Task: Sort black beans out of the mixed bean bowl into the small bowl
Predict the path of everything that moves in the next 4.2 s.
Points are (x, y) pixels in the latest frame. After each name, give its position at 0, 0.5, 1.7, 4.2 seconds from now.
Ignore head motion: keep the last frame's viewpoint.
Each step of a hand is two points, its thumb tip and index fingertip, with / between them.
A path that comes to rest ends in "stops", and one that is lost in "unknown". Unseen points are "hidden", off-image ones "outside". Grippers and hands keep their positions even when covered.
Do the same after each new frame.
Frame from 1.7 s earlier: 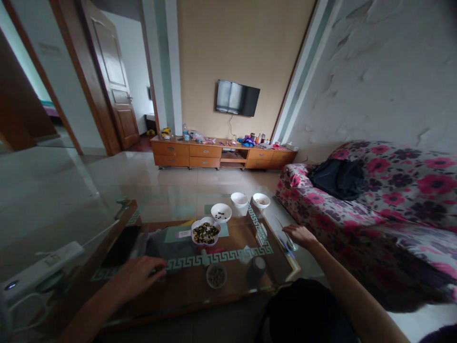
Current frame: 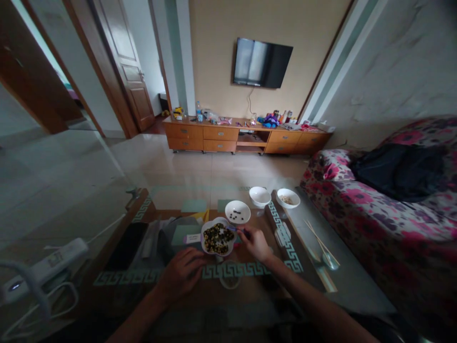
purple tweezers: (237, 231) (228, 232) (226, 233) (235, 232)
left hand: (197, 264)/(205, 263) (205, 259)/(198, 233) stops
right hand: (237, 230)/(235, 232) (228, 233)/(227, 234) (227, 235)/(226, 235) (236, 234)/(235, 234)

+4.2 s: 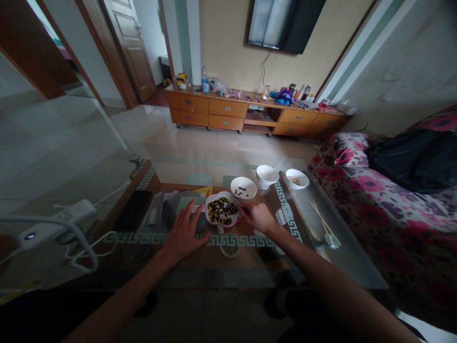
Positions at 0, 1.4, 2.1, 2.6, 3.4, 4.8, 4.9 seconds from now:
purple tweezers: (238, 208) (236, 206) (245, 192) (232, 206) (231, 205) (247, 189) (240, 199)
right hand: (239, 209)/(237, 209) (237, 206)/(235, 206) (246, 195)/(243, 195) (233, 207)/(230, 206) (233, 207)/(230, 205) (248, 191)/(246, 191) (240, 198)/(237, 198)

